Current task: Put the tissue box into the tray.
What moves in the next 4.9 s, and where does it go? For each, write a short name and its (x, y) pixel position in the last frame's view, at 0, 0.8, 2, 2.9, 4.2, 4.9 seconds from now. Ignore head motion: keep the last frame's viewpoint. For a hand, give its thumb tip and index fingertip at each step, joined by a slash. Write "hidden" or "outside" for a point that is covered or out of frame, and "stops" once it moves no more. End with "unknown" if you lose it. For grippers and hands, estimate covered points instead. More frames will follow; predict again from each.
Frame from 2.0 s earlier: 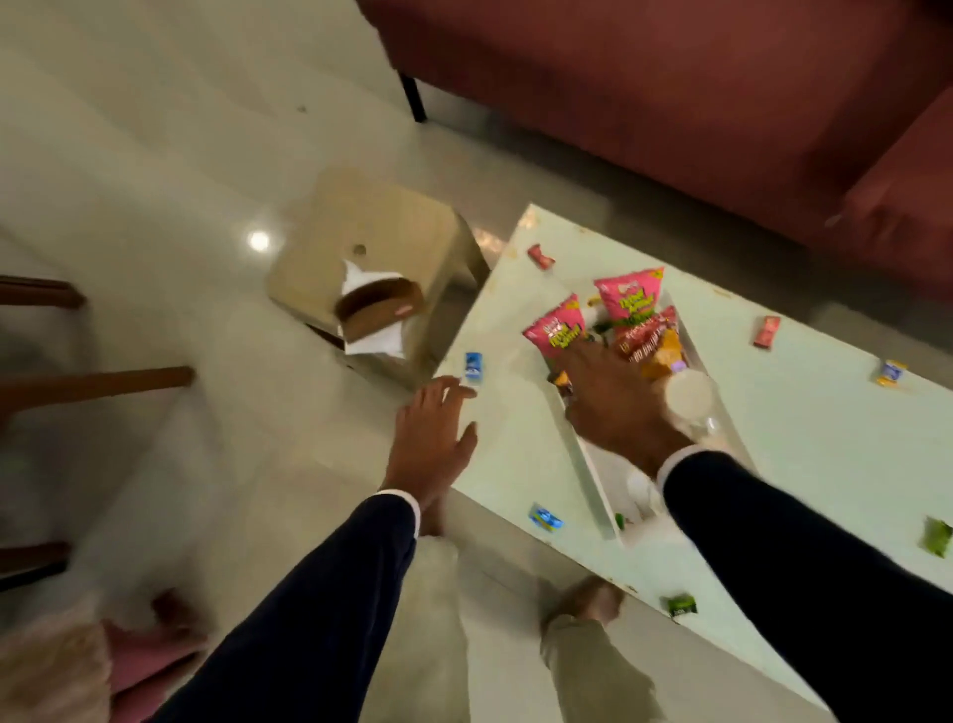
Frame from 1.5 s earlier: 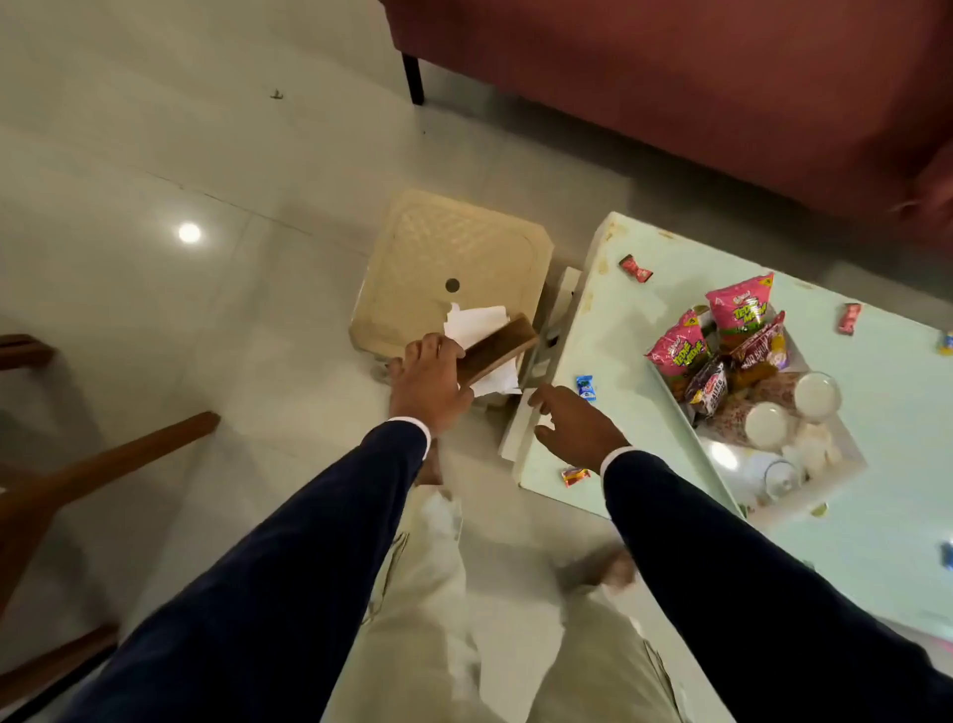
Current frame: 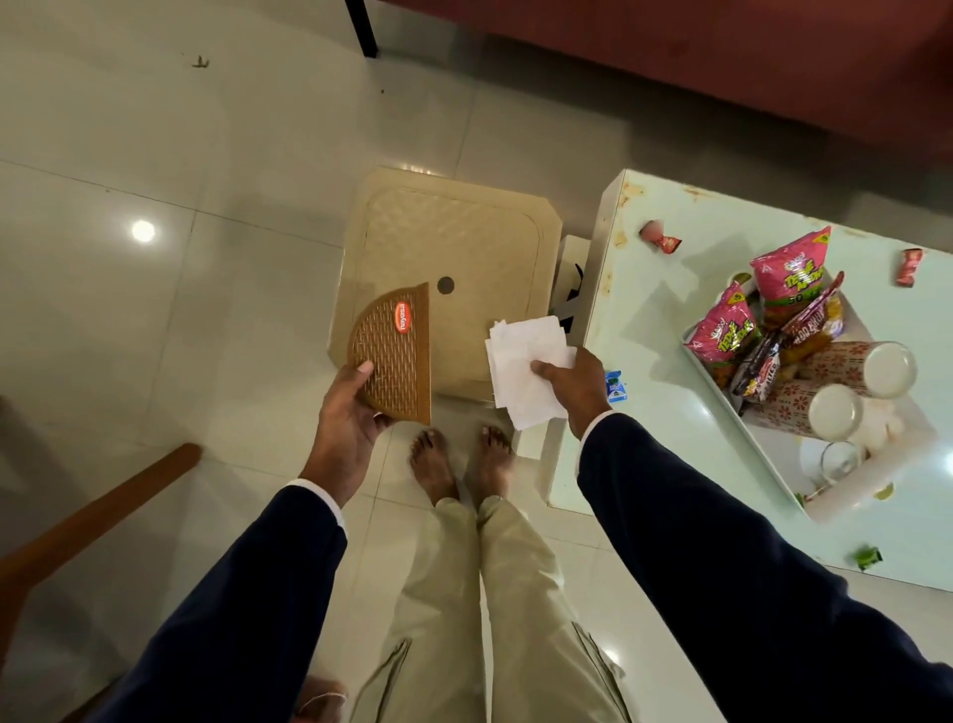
white floral cup: (812, 410) hidden hidden hidden (811, 406) (866, 433)
brown tissue holder: (393, 355) (607, 445) outside outside (876, 408) (876, 408)
white paper tissues: (529, 370) hidden hidden outside outside outside
white rectangular tray: (812, 391) (812, 391) (812, 391) (812, 391) (829, 395) (789, 384)
left hand: (365, 365)/(379, 351) (668, 585)/(698, 526) unknown

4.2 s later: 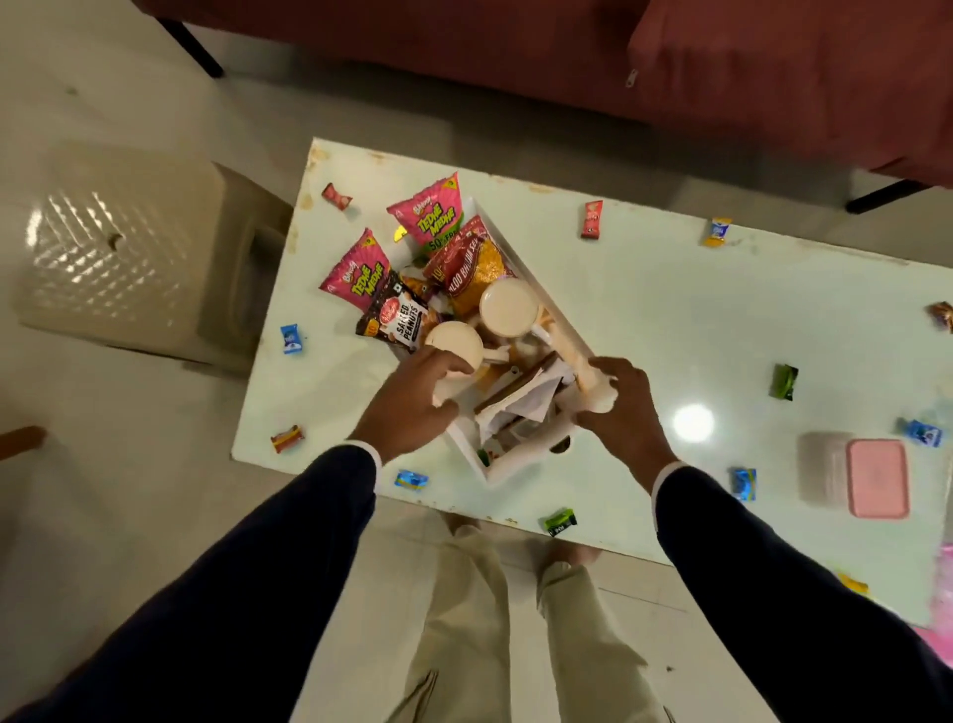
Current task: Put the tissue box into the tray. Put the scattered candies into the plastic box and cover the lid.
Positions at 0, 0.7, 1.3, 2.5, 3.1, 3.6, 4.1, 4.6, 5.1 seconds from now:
white floral cup: (454, 350) (524, 381) stops
white rectangular tray: (488, 343) (480, 337) (513, 340) (526, 352) (534, 348) stops
clear plastic box: (852, 474) (852, 474) (852, 474) (852, 474) (852, 474) (858, 474) (839, 456) (823, 473) (787, 455)
pink plastic lid: (877, 477) (877, 477) (877, 477) (877, 477) (877, 477) (881, 475) (852, 453) (851, 488) (851, 494)
left hand: (448, 408)/(466, 373) (422, 246)/(414, 228) (402, 290)/(400, 278) (411, 338)/(402, 320) (507, 362)/(519, 309) (745, 459)/(782, 433) (867, 478)/(864, 448) (895, 452)/(865, 455) (815, 426)/(826, 444)
right hand: (573, 418)/(591, 367) (554, 427)/(571, 424) (630, 372)/(641, 368) (644, 368)/(652, 355) (693, 443)/(691, 422) (887, 515)/(918, 488) (857, 480)/(904, 456) (909, 510)/(892, 479) (892, 522)/(889, 519)

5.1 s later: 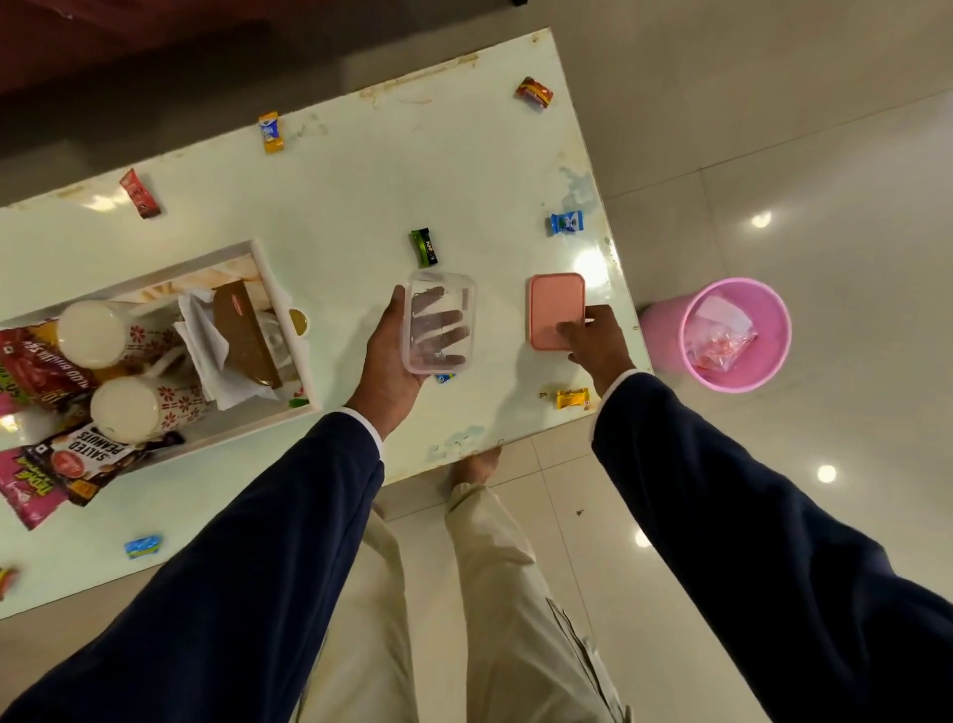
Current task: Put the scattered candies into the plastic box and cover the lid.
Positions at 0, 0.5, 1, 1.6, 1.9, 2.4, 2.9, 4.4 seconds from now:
clear plastic box: (439, 322) (472, 317) (465, 295) stops
orange-brown wrapped candy: (4, 581) (4, 581) (4, 581) (4, 581) (4, 581) (15, 570) (72, 568) (462, 286)
left hand: (399, 294)/(441, 299) (431, 309)/(438, 310) (425, 324)/(426, 294) (155, 549)/(158, 519) (21, 623)/(19, 588) (7, 583)/outside (53, 581)/(51, 586) (386, 319)/(394, 311)
right hand: (561, 326)/(576, 319) (501, 329)/(497, 294) (491, 315)/(498, 279) (203, 500)/(177, 491) (102, 582)/(98, 549) (129, 551)/(120, 544) (145, 554)/(132, 549) (465, 312)/(457, 305)

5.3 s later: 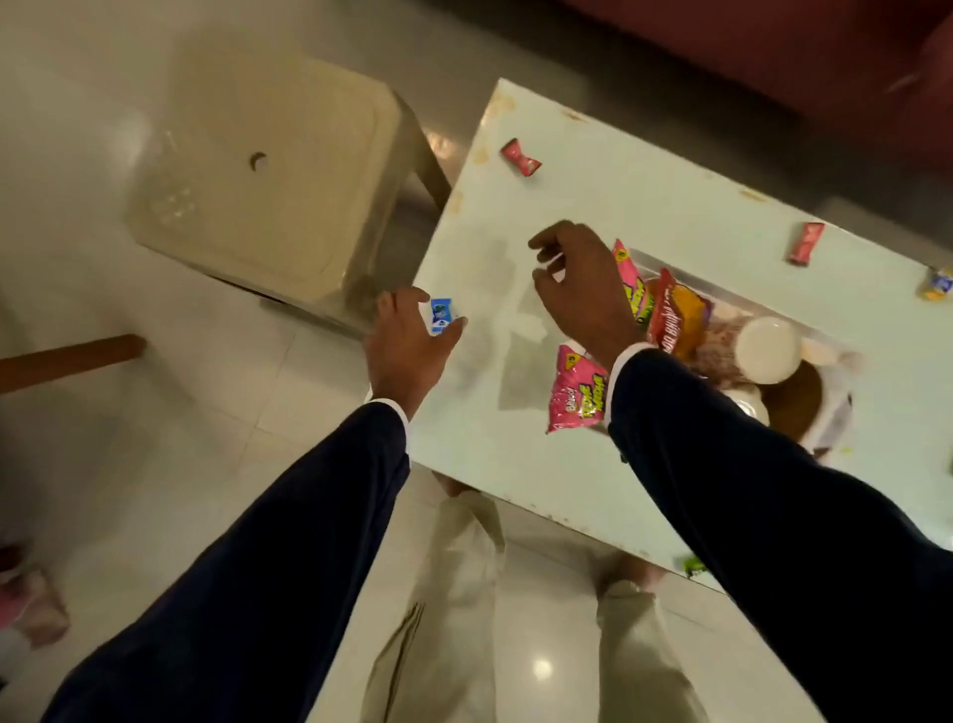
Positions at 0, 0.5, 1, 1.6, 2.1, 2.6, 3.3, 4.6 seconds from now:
blue wrapped candy: (441, 313) (426, 309) (499, 323) (922, 535) (950, 546) outside outside hidden
red wrapped candy: (520, 157) (512, 158) (558, 281) outside outside outside stops
blue wrapped candy: (894, 558) (894, 558) (894, 558) (894, 558) (894, 558) (894, 558) (842, 559) outside
left hand: (461, 318)/(429, 303) (429, 310)/(418, 307) (515, 338)/(492, 317) (952, 543)/outside outside (833, 548)/(874, 548) (723, 585)/(704, 545) outside
right hand: (544, 276)/(535, 252) (512, 198)/(505, 172) (563, 290)/(576, 273) outside outside outside (842, 566)/(856, 562) outside

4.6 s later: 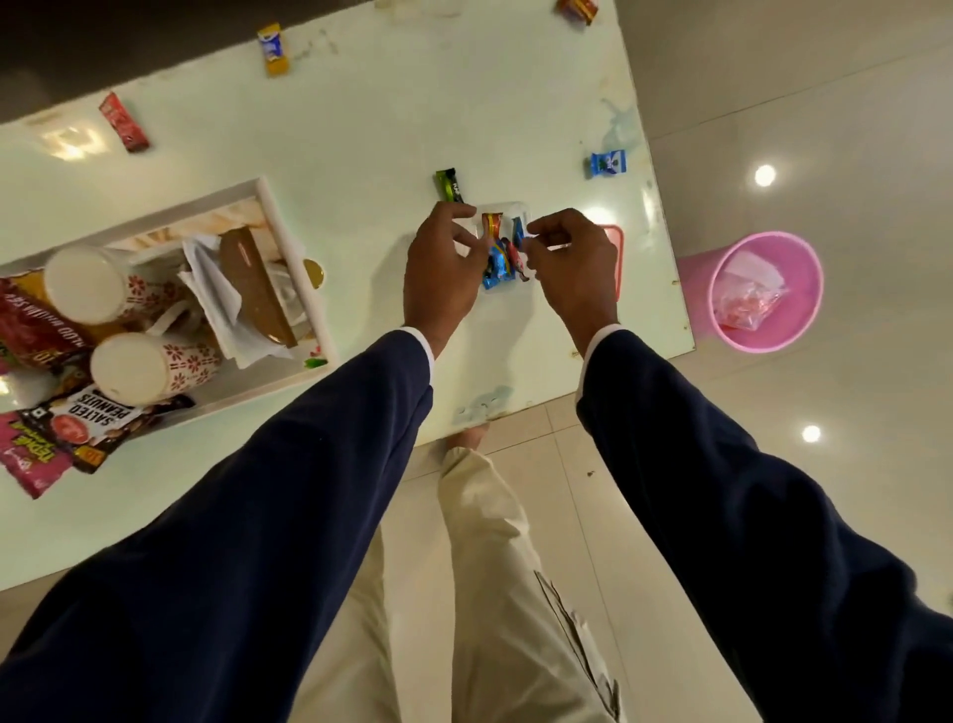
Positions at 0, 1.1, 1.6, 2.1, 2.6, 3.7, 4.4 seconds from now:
red wrapped candy: (124, 122) (118, 116) (178, 94) (493, 248) (503, 249) (503, 249) hidden
yellow and blue wrapped candy: (272, 49) (284, 77) (362, 158) (547, 244) (516, 232) stops
yellow and blue wrapped candy: (603, 359) (603, 359) (603, 359) (603, 359) (603, 359) (578, 285) (505, 235)
left hand: (487, 237)/(473, 216) (132, 128)/(99, 105) (186, 100)/(170, 98) (488, 243)/(487, 232) (490, 281)/(494, 289) (458, 200)/(441, 171) (487, 252)/(471, 237)
right hand: (530, 237)/(536, 232) (270, 88)/(267, 66) (336, 167)/(336, 156) (532, 256)/(548, 245) (610, 302)/(609, 293) (576, 296)/(585, 278) (532, 245)/(538, 250)

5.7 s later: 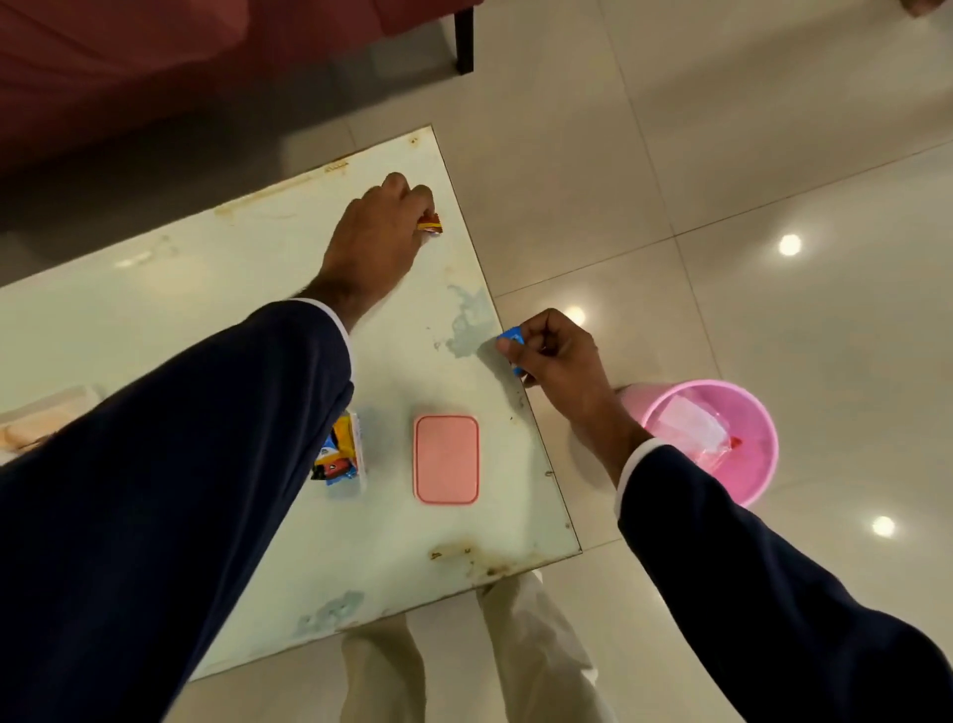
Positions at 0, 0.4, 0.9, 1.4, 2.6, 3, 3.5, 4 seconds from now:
pink plastic lid: (447, 459) (447, 459) (447, 459) (434, 467) (305, 458) (324, 456) (328, 453) (332, 452)
orange-brown wrapped candy: (429, 225) (340, 321) (291, 485) (305, 485) hidden hidden hidden hidden
blue wrapped candy: (514, 346) (460, 379) (333, 484) (314, 499) hidden hidden hidden hidden
left hand: (427, 226)/(422, 211) (334, 320)/(348, 313) (287, 490)/(290, 472) (270, 491)/(267, 467) (280, 461)/(258, 408) (295, 460)/(279, 404) (289, 454)/(290, 394) (292, 456)/(276, 393)
right hand: (499, 344)/(519, 347) (444, 376)/(477, 381) (330, 487)/(351, 478) (421, 480)/(457, 445) (329, 472)/(339, 445) (355, 462)/(355, 413) (364, 458)/(357, 397) (359, 461)/(357, 389)

